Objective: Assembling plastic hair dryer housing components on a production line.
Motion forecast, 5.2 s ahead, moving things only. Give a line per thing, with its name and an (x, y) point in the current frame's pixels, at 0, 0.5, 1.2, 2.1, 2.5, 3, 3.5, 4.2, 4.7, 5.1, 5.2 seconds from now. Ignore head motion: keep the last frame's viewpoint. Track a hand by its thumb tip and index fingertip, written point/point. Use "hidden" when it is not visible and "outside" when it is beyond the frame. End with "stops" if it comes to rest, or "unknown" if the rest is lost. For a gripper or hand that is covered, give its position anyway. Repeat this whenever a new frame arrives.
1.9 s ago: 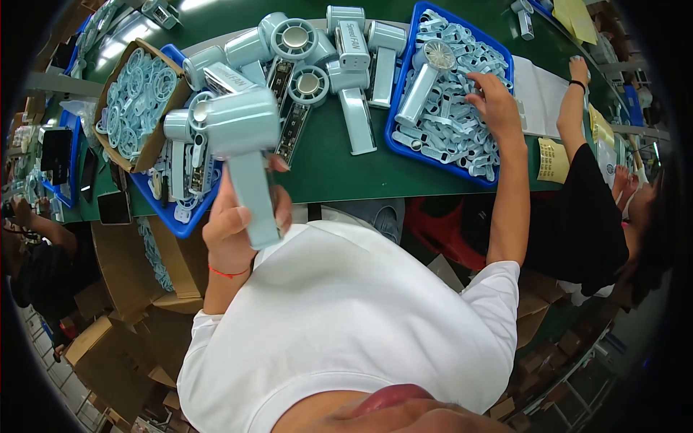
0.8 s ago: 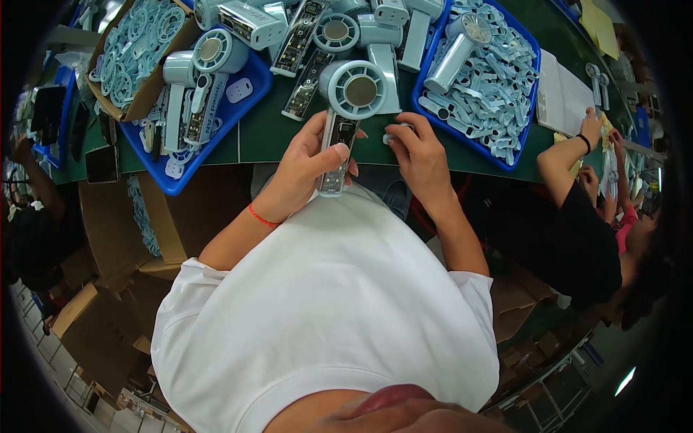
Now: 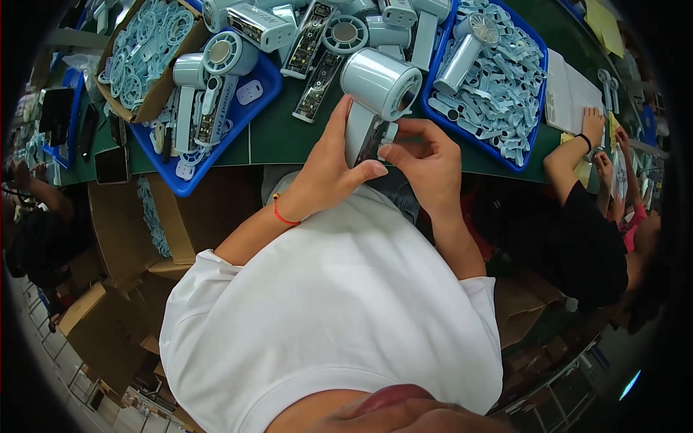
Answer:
light blue handheld fan housing: (375, 106) (380, 106) (376, 102) (439, 130) (346, 134) (365, 140) (368, 141) outside outside stops
left hand: (384, 170)/(351, 95) (379, 164)/(353, 94) (380, 159)/(354, 97) (361, 174)/(360, 115) (371, 181)/(389, 152) (370, 162)/(380, 130) (369, 159)/(380, 132) outside outside outside unknown
right hand: (382, 151)/(389, 124) (386, 140)/(390, 127) (388, 134)/(390, 125) (383, 144)/(399, 115) (366, 158)/(370, 114) (385, 164)/(392, 127) (385, 159)/(391, 130) (469, 99)/(468, 72) (502, 76)/(506, 65) (520, 66)/(520, 43) (516, 79)/(516, 61)

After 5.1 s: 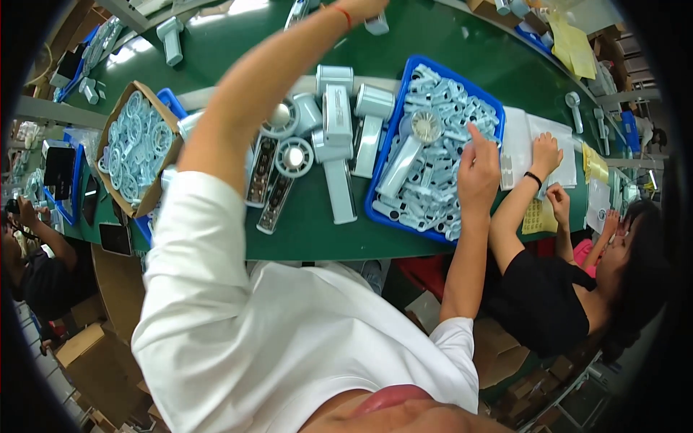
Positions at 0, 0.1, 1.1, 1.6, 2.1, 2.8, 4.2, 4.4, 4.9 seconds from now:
light blue handheld fan housing: (375, 21) (372, 30) (330, 207) (332, 207) (328, 206) (348, 240) (303, 239) (304, 240) (301, 235)
small light blue button cover strip: hidden (456, 165) (341, 236) (336, 235) (327, 233) hidden hidden hidden (323, 254)
left hand: (373, 8)/(367, 2) outside (336, 261)/(311, 199) (336, 254)/(309, 203) (327, 247)/(307, 207) (309, 290)/(317, 287) (309, 252)/(308, 229) (309, 253)/(309, 232) (308, 268)/(267, 239)
right hand: (469, 148)/(470, 126) (462, 165)/(463, 146) (336, 242)/(342, 228) (335, 233)/(343, 227) (327, 230)/(336, 223) (318, 240)/(315, 233) (324, 250)/(317, 228) (325, 251)/(318, 231) (326, 261)/(330, 230)

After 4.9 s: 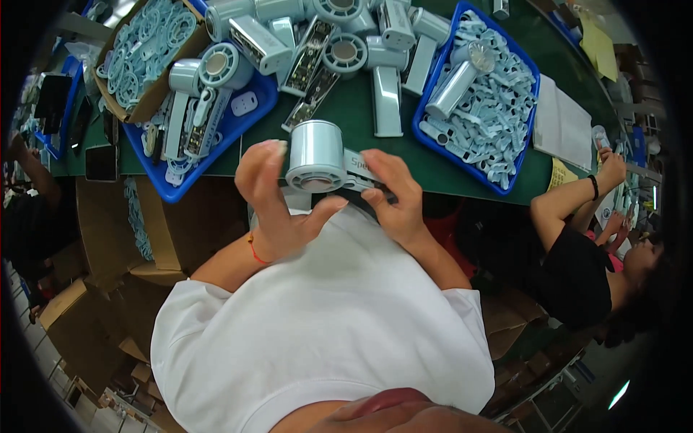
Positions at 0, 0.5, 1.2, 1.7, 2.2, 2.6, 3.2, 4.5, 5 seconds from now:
light blue handheld fan housing: (330, 160) (377, 141) (364, 165) (370, 156) (372, 158) (385, 147) (345, 143) (359, 140) (358, 157)
light blue handheld fan housing: hidden outside outside outside (407, 44) (385, 36) stops
small light blue button cover strip: (355, 184) (363, 188) (373, 193) (380, 180) (382, 186) (380, 178) (345, 170) hidden hidden
left hand: (343, 194)/(300, 145) (381, 212)/(367, 133) outside outside (406, 45)/(427, 51) (344, 152)/(371, 75) (338, 210)/(330, 155) (338, 223)/(348, 224) outside
right hand: (358, 193)/(366, 155) (361, 197)/(368, 155) (365, 201)/(367, 172) (368, 187)/(372, 160) (370, 190)/(374, 162) (368, 188)/(368, 153) (349, 179)/(339, 153) (336, 158)/(339, 135) (366, 177)/(380, 144)

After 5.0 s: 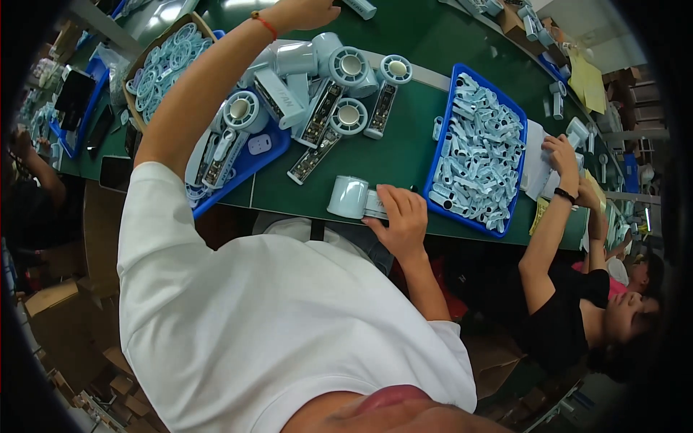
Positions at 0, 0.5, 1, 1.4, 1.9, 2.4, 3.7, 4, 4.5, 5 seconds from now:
light blue handheld fan housing: (360, 199) (352, 201) (355, 195) (339, 190) (352, 183) (356, 191) (370, 181) (372, 187) (374, 189) (375, 183)
light blue handheld fan housing: (358, 8) (378, 4) (432, 78) (432, 78) (432, 78) hidden hidden hidden hidden hidden
left hand: (331, 18)/(332, 4) (381, 14)/(394, 14) (415, 142)/(423, 134) (344, 216)/(353, 181) (352, 199)/(362, 176) (353, 207)/(360, 186) (361, 232)/(355, 178) (361, 222)/(356, 183) (362, 229)/(359, 185) (359, 233)/(356, 176)
right hand: (366, 218)/(380, 188) (358, 212)/(375, 192) (362, 212)/(376, 185) (355, 208)/(355, 183) (374, 197)/(375, 174) (366, 206)/(373, 182) (371, 209)/(367, 209) (364, 205)/(364, 212) (365, 206)/(366, 202) (372, 214)/(370, 211)

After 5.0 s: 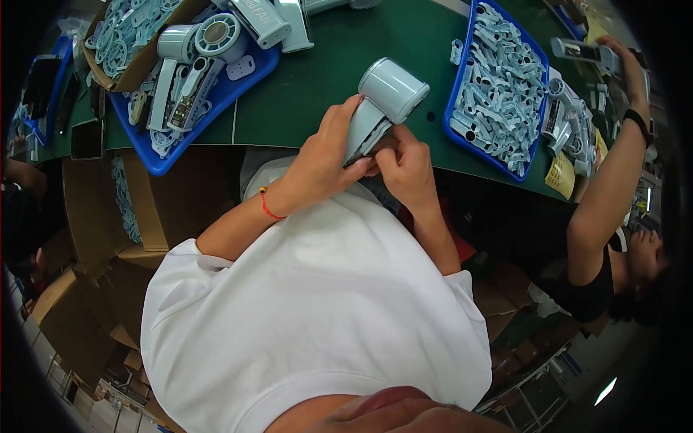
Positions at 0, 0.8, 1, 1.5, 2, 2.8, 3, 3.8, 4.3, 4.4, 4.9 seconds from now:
light blue handheld fan housing: (382, 106) (407, 83) (390, 114) (389, 141) (416, 114) (320, 111) (337, 120) (332, 114) stops
light blue handheld fan housing: outside outside outside outside outside (418, 27) stops
left hand: (364, 165)/(360, 96) (368, 132)/(398, 85) outside outside (439, 28)/(406, 3) (347, 142)/(354, 112) (334, 140)/(345, 106) (335, 132)/(338, 100) stops
right hand: (379, 143)/(376, 139) (376, 96)/(388, 77) (368, 118)/(391, 88) (357, 144)/(384, 111) (382, 120)/(390, 102) (349, 128)/(343, 92) (360, 141)/(358, 107) (353, 127)/(354, 99) (354, 130)/(353, 99) stops

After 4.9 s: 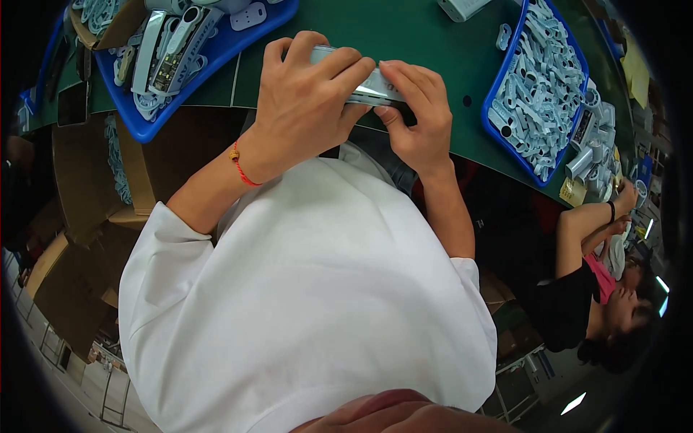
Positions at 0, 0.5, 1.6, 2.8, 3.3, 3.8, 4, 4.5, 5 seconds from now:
light blue handheld fan housing: (360, 78) (355, 78) (396, 62) (454, 133) (419, 138) (379, 79) (361, 85) (373, 85) (369, 86)
light blue handheld fan housing: hidden hidden hidden hidden outside (448, 2) stops
small light blue button cover strip: hidden hidden (388, 96) hidden hidden (406, 111) (399, 110) (382, 107) (381, 107)
left hand: (359, 97)/(368, 67) (339, 103)/(368, 55) (384, 122)/(374, 61) (446, 11)/outside unknown
right hand: (383, 104)/(384, 68) (374, 112)/(374, 63) (396, 81)/(398, 105) (433, 113)/(440, 73) (374, 120)/(399, 89) (391, 115)/(419, 63) (376, 116)/(386, 65) (391, 113)/(406, 73) (387, 110)/(404, 77)

